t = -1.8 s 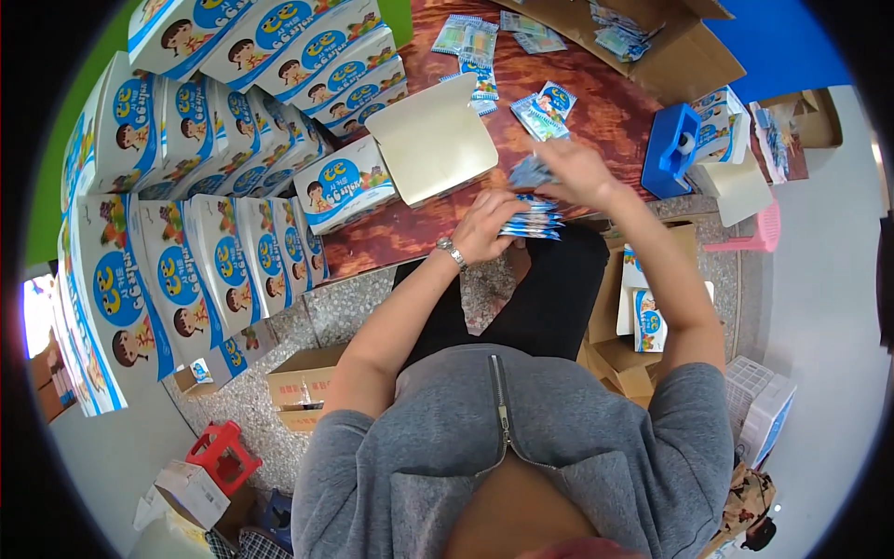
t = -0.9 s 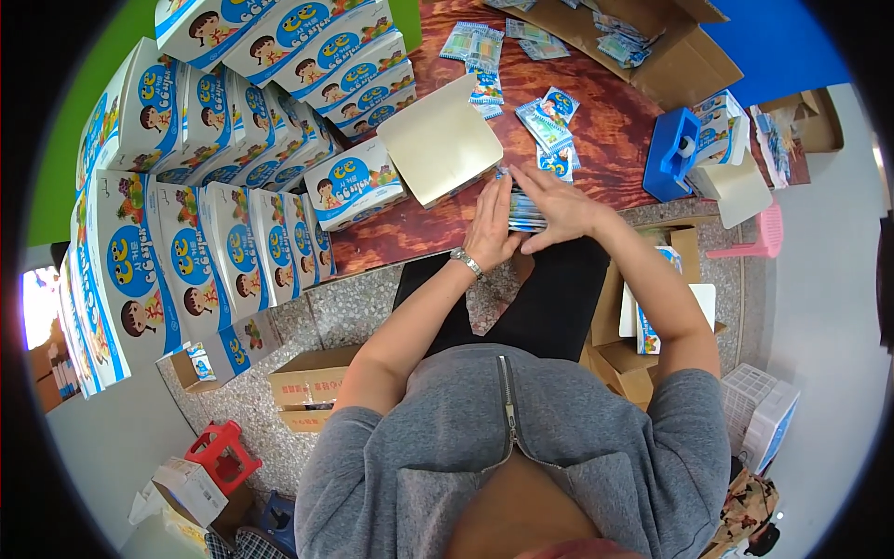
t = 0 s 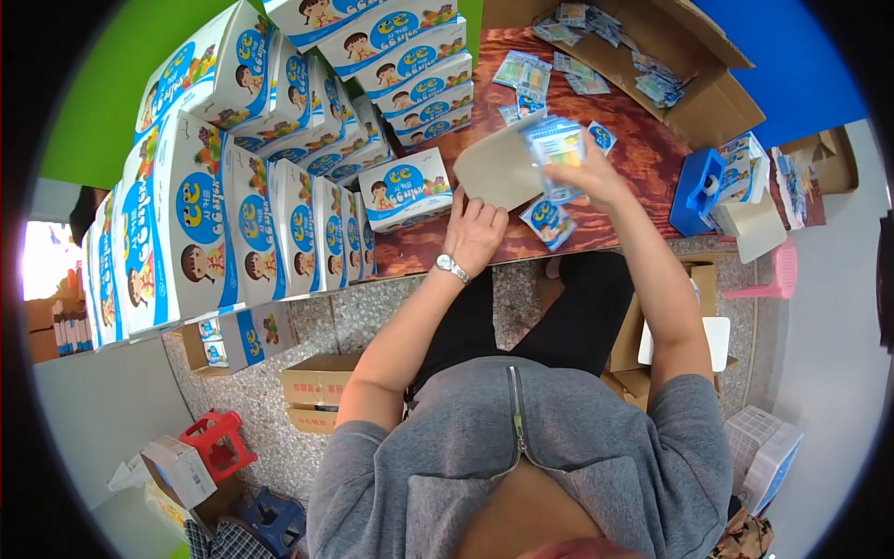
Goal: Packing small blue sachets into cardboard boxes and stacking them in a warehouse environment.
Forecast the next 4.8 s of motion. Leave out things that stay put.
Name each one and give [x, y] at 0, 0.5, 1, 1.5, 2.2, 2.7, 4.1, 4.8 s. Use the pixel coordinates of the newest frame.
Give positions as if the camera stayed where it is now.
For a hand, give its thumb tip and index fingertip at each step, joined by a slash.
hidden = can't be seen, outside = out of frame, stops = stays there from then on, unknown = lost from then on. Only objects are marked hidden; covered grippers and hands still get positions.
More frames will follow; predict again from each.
stack of blue sachets: [557, 154] [534, 142] [494, 163] stops
stack of blue sachets: hidden hidden hidden hidden [587, 166] [578, 157] [569, 204] [576, 222]
blue sachet: [548, 221] [548, 221] [548, 221] [597, 159] [594, 131] [582, 131] hidden hidden
left hand: [495, 223]/[497, 218] [513, 211]/[512, 211] [502, 215]/[508, 201] [510, 249]/[521, 234] [570, 172]/[555, 148] [558, 152]/[544, 134] [566, 218]/[555, 165] [563, 236]/[563, 196]
right hand: [543, 171]/[555, 127] [527, 161]/[537, 119] [531, 162]/[538, 140] [582, 169]/[586, 165] [587, 128]/[597, 133] [580, 135]/[584, 143] [584, 219]/[573, 176] [533, 115]/[535, 84]

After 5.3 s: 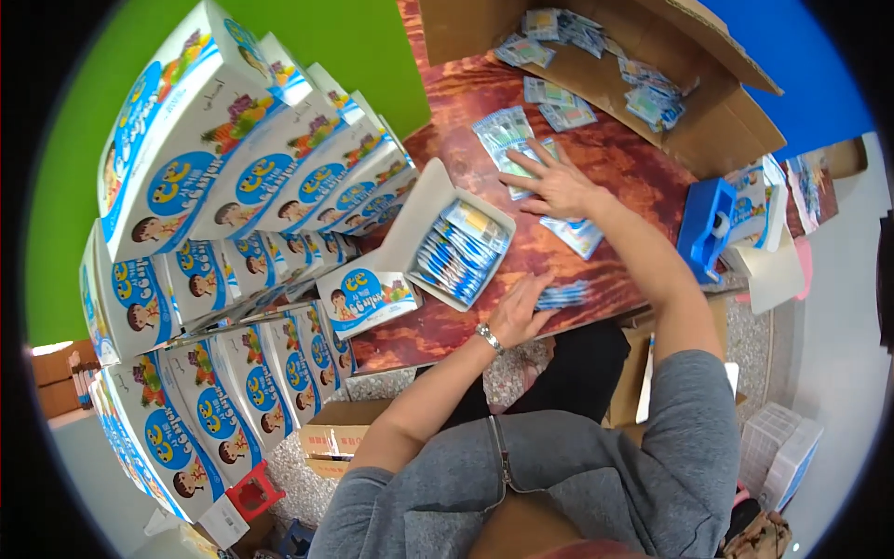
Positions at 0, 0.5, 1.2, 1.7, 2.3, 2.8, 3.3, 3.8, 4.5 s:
stack of blue sachets: [562, 296] [561, 294] [549, 283] stops
small bunch of blue sachets: hidden [610, 220] [610, 220] [611, 217] [622, 210] [622, 218] [609, 239] [604, 175] [561, 186]
left hand: [555, 310]/[551, 275] [553, 308]/[550, 272] [550, 301]/[533, 259] [547, 294]/[530, 249] [549, 293]/[523, 245] [549, 293]/[519, 243] [550, 293]/[524, 243] stops
right hand: [523, 209]/[506, 176] [599, 194]/[613, 173] [625, 209]/[634, 197] [631, 217]/[637, 209] [635, 204]/[636, 203] [628, 214]/[632, 212] [623, 247]/[623, 226] [611, 195]/[606, 177] [569, 194]/[572, 184]

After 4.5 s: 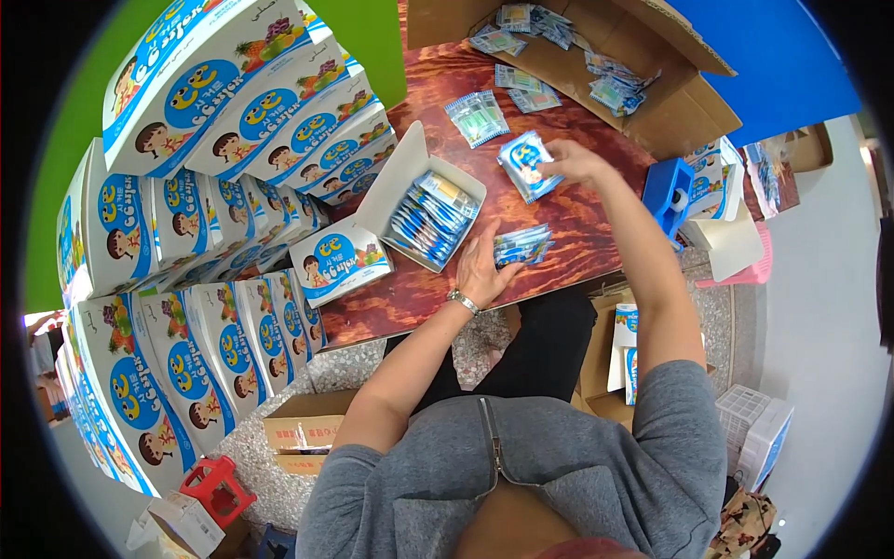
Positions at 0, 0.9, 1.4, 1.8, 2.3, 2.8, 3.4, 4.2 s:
stack of blue sachets: [522, 246] [525, 251] [531, 254] [532, 250] [528, 254] [534, 256] [538, 262] [536, 263]
small bunch of blue sachets: [528, 164] [464, 120] [519, 212] [529, 230] hidden hidden hidden hidden
small bunch of blue sachets: hidden hidden [532, 92] [532, 92] [532, 92] [532, 92] [531, 88] [518, 147]
left hand: [519, 266]/[496, 220] [522, 268]/[506, 239] [524, 266]/[512, 240] [525, 274]/[516, 218] [525, 273]/[513, 215] [525, 275]/[528, 244] [523, 283]/[531, 255] [520, 284]/[531, 255]
right hand: [536, 170]/[538, 162] [475, 130]/[487, 107] [537, 217]/[524, 187] [544, 219]/[530, 208] [534, 278]/[525, 214] [517, 159]/[522, 143] [508, 111]/[513, 94] [516, 158]/[511, 140]

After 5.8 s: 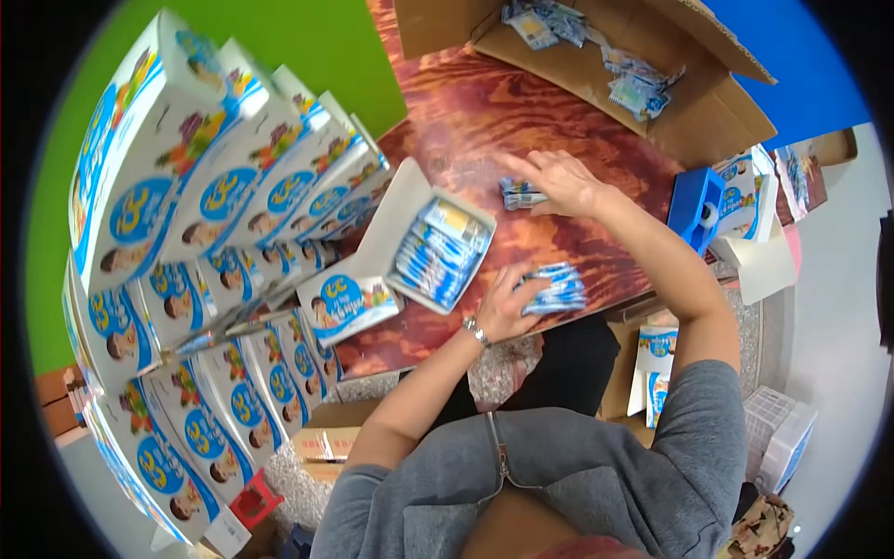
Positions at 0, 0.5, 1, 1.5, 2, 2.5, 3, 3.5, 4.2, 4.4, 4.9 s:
white and blue printed box: [441, 249] [441, 249] [441, 249] [441, 249] [447, 262] [454, 260] [447, 254] [458, 252] [485, 301] [486, 305] [491, 316]
stack of blue sachets: [555, 289] [544, 290] [529, 284] [549, 267] [449, 237] [450, 249] [446, 250] [454, 248] [489, 293] [491, 297] [505, 335]
small bunch of blue sachets: [521, 193] [516, 244] hidden hidden hidden hidden hidden hidden hidden hidden hidden
left hand: [539, 309]/[545, 281] [535, 309]/[536, 274] [535, 307]/[514, 254] [483, 320]/[481, 300] [477, 317]/[481, 309] [469, 319]/[461, 301] [516, 298]/[494, 243] [514, 287]/[485, 236] [496, 354]/[528, 308] [495, 357]/[528, 310] [486, 348]/[494, 321]
right hand: [538, 206]/[506, 158] [528, 248]/[516, 216] [548, 322]/[521, 253] [556, 298]/[548, 236] [461, 268]/[472, 198] [466, 276]/[450, 221] [493, 253]/[478, 212] [495, 246]/[483, 220] [501, 197]/[476, 203] [454, 232]/[435, 248] [479, 305]/[452, 296]

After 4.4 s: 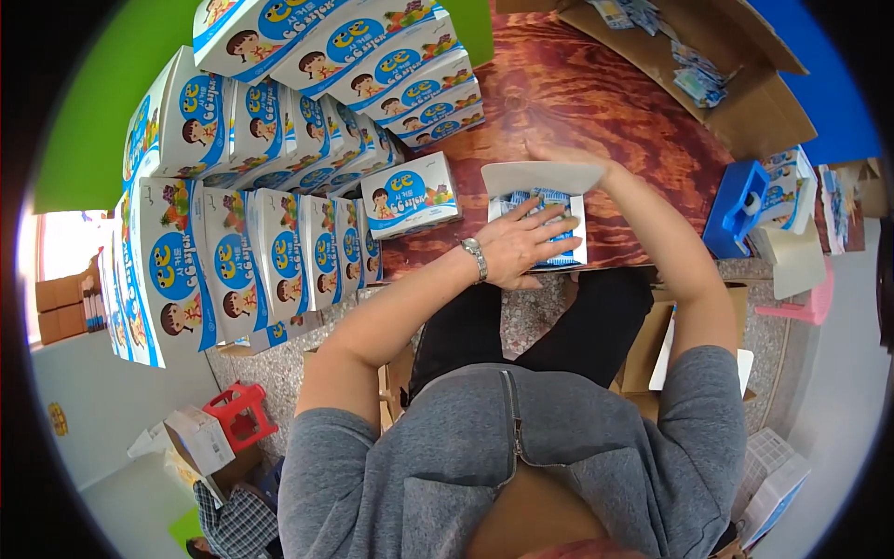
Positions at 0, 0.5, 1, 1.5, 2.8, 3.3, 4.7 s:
stack of blue sachets: [541, 224] [549, 263] hidden hidden hidden hidden hidden
left hand: [534, 285]/[575, 241] [527, 275]/[541, 245] [511, 267]/[535, 221] [519, 266]/[521, 209] [523, 269]/[540, 226] [505, 255]/[527, 243] [525, 256]/[540, 241]
right hand: [518, 151]/[496, 169] [532, 220]/[506, 211] [537, 280]/[519, 234] [540, 263]/[522, 224] [562, 269]/[541, 234] [615, 259]/[598, 239] [604, 251]/[602, 245]

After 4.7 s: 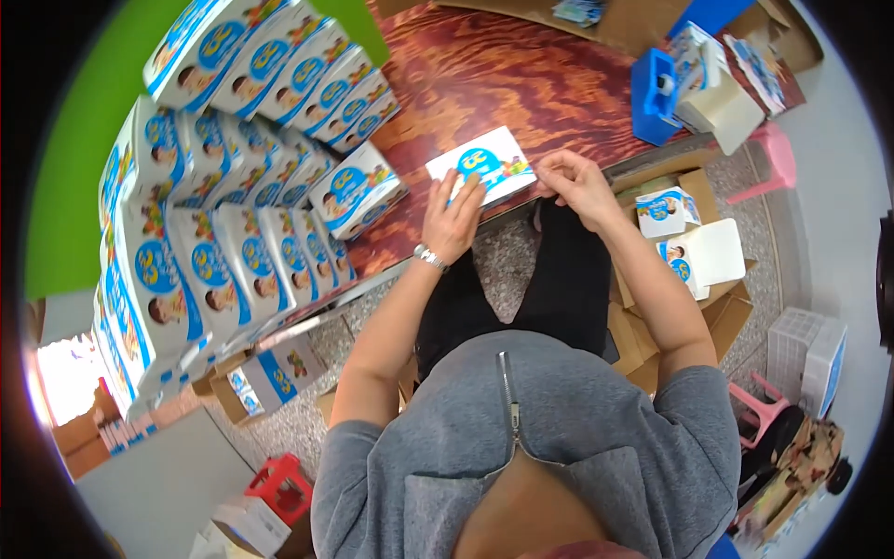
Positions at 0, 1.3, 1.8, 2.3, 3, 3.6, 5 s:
white and blue printed box: [481, 169] [479, 173] [331, 176] [337, 185] stops
white and blue printed box: [696, 261] [696, 261] [696, 261] [696, 261] [682, 264] [594, 151] [518, 155]
large brown cardboard carton: [573, 17] [573, 17] [573, 17] [573, 17] [573, 17] [573, 17] outside
left hand: [477, 208]/[483, 187] [497, 204]/[491, 191] [360, 209]/[354, 195] [465, 192]/[469, 176] [518, 222]/[530, 211] [551, 215]/[558, 176] outside
right hand: [543, 171]/[540, 168] [516, 186]/[521, 149] [385, 195]/[368, 154] [547, 107]/[542, 85] [675, 260]/[683, 251] [598, 198]/[588, 188] outside

